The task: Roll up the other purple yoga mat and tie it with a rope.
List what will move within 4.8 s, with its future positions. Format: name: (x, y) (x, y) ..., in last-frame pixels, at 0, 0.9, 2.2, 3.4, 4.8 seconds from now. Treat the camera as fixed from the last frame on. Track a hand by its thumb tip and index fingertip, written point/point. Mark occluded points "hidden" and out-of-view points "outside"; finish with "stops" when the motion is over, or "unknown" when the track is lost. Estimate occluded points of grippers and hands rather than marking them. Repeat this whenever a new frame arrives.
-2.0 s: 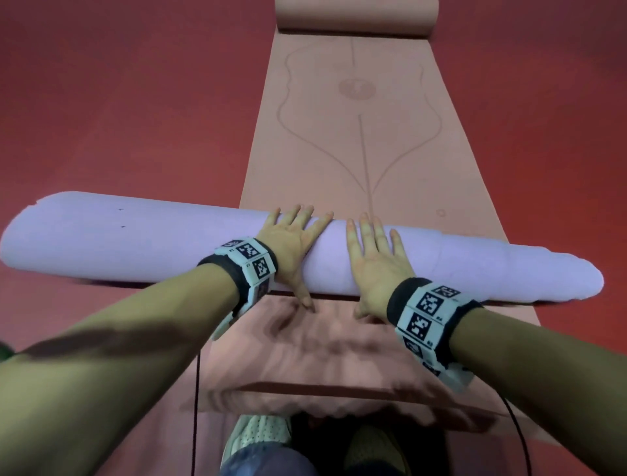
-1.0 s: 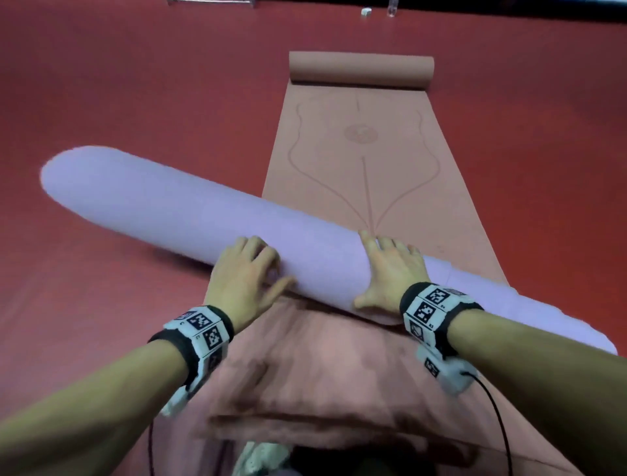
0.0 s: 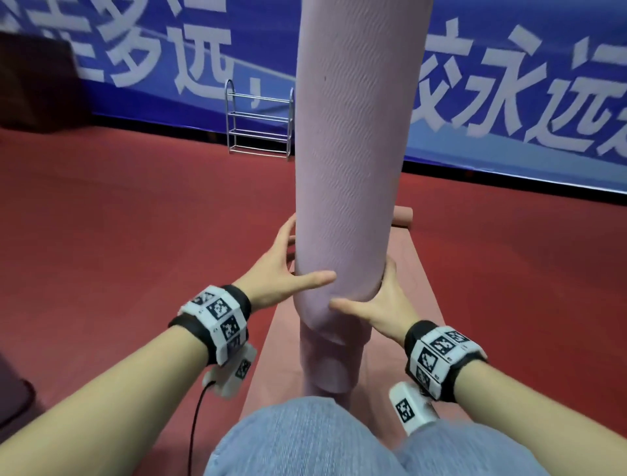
purple yoga mat: (348, 186) (361, 203) (389, 260) (369, 273) (162, 255)
left hand: (332, 272)/(304, 215) (303, 206)/(317, 200) (323, 205)/(346, 203) (384, 198)/(365, 150) (139, 240)/(63, 196)
right hand: (331, 311)/(369, 253) (415, 181)/(393, 181) (490, 183)/(444, 180) (402, 210)/(403, 180) (152, 191)/(203, 123)

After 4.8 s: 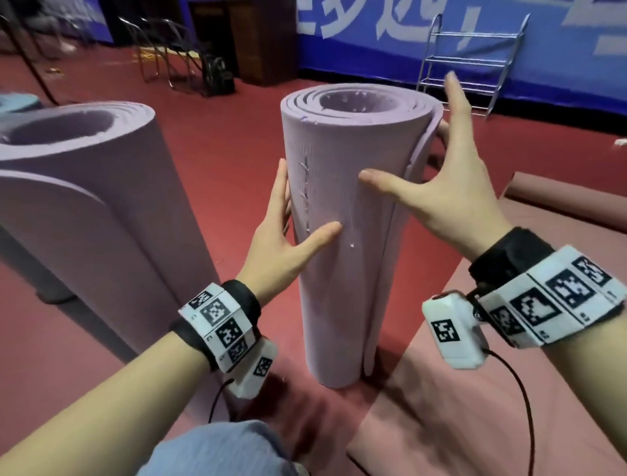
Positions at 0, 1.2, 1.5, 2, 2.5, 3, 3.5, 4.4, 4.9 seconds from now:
purple yoga mat: (351, 240) (332, 246) stops
black rope loop: hidden outside outside (211, 471) (257, 425) (282, 324) (338, 21) outside (318, 74)
left hand: (336, 224)/(281, 163) outside/(195, 466) outside outside/(203, 471) (251, 445)/(241, 436) (276, 329)/(266, 338) (257, 71)/(252, 164) outside outside
right hand: (367, 175)/(448, 80) (229, 465)/(219, 460) (209, 475)/(203, 470) (214, 464)/(214, 463) (263, 409)/(262, 409) (301, 309)/(305, 309) outside outside outside/(507, 20)

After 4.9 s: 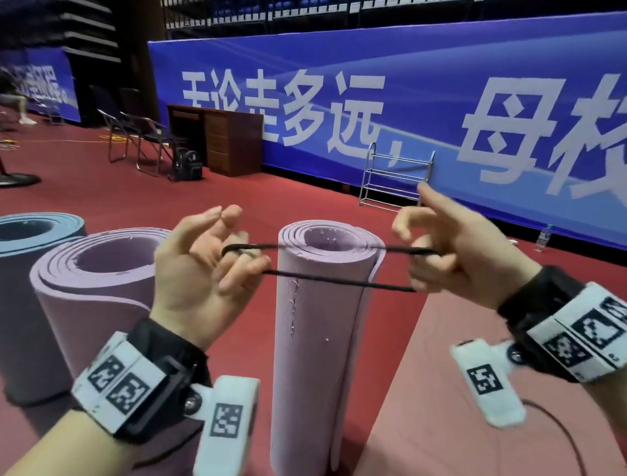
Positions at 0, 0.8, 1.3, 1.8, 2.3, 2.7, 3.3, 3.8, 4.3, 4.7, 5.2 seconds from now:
purple yoga mat: (318, 348) (318, 348) (318, 348) (318, 348) (318, 348) (318, 348) (318, 348) (318, 348) (316, 331) (263, 297) (234, 281)
black rope loop: (331, 265) (330, 265) (328, 268) (331, 366) (329, 333) (334, 325) (321, 368) (315, 413) (313, 403) (279, 366) (254, 349)
left hand: (234, 212)/(243, 213) (292, 310)/(267, 241) (316, 306)/(280, 221) (281, 231)/(311, 260) (279, 273)/(287, 267) (282, 292)/(282, 303) (275, 358)/(272, 367) (276, 398)/(271, 411) (276, 379)/(280, 341) (260, 360)/(218, 320) (241, 342)/(200, 315)
right hand: (410, 190)/(410, 243) (395, 260)/(376, 188) (374, 251)/(353, 224) (356, 278)/(349, 282) (369, 286)/(354, 288) (376, 289)/(386, 299) (359, 353)/(369, 362) (355, 398)/(358, 406) (322, 375)/(337, 331) (272, 345)/(288, 304) (246, 329)/(261, 293)

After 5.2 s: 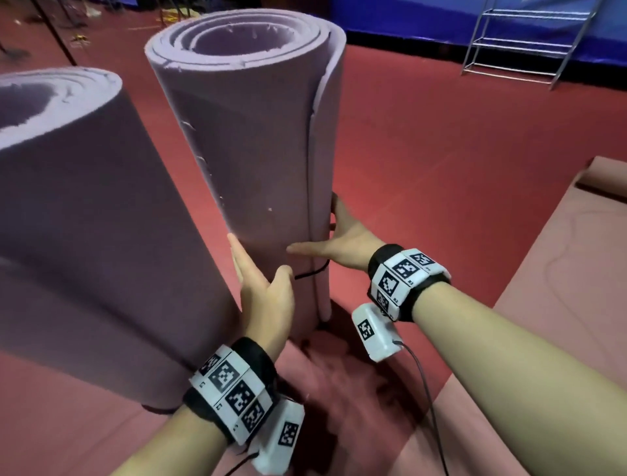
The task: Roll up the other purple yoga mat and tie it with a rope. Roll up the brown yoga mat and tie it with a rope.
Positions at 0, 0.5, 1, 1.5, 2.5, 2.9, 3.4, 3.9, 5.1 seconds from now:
purple yoga mat: (269, 182) (353, 339) stops
black rope loop: (310, 273) (289, 258) (289, 258) (289, 258) hidden hidden hidden hidden hidden
brown yoga mat: (573, 304) (573, 304) (573, 304) (573, 304) outside outside outside outside outside
left hand: (285, 270)/(230, 228) (290, 284)/(256, 241) (369, 357)/(369, 284) outside/(521, 473) outside outside outside outside outside
right hand: (295, 250)/(317, 199) (310, 273)/(329, 225) (448, 360)/(452, 300) outside outside outside outside outside outside

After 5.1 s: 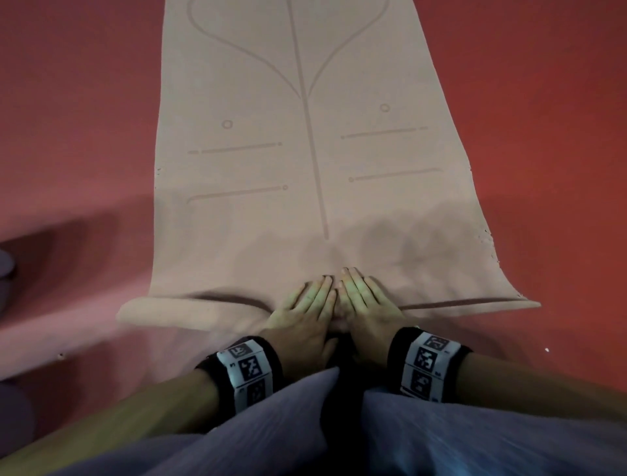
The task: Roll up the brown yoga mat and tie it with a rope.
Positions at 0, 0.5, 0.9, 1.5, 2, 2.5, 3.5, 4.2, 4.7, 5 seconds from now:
brown yoga mat: (313, 162) (313, 162) (314, 154) (311, 158) (312, 152) (310, 141) (307, 116) (296, 93) (280, 51) (274, 46)
left hand: (332, 339)/(319, 305) (325, 291)/(330, 257) (317, 255)/(318, 225) (331, 291)/(310, 264) (323, 246)/(311, 216) (327, 271)/(301, 226) (299, 243)/(306, 176) (292, 240)/(300, 181) (297, 220)/(304, 142) (293, 206)/(299, 121)
right hand: (347, 355)/(352, 304) (349, 346)/(355, 301) (336, 303)/(328, 241) (336, 296)/(327, 235) (334, 297)/(335, 228) (329, 268)/(324, 202) (335, 227)/(319, 174) (336, 207)/(316, 170) (355, 198)/(320, 132) (356, 179)/(316, 111)

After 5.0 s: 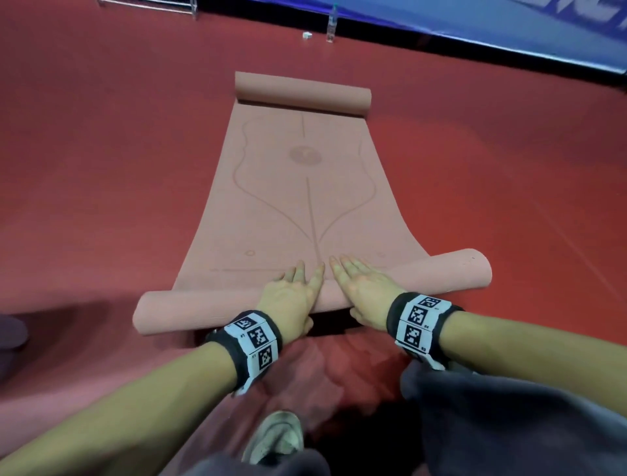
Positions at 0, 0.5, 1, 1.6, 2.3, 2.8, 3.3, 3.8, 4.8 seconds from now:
brown yoga mat: (311, 211) (317, 212) (310, 243) (309, 262) (311, 250) (308, 245) (305, 238) (303, 235) (310, 221)
left hand: (307, 315)/(320, 257) (315, 327)/(330, 270) (287, 396)/(304, 337) (287, 410)/(299, 351) (312, 341)/(306, 317) (315, 349)/(306, 319) (312, 301)/(304, 281) (315, 324)/(301, 295) (311, 345)/(296, 310)
right hand: (355, 301)/(332, 252) (363, 315)/(340, 264) (326, 374)/(318, 333) (319, 415)/(319, 367) (320, 393)/(328, 329) (316, 359)/(321, 303) (318, 347)/(322, 293) (317, 323)/(319, 275) (326, 337)/(324, 308)

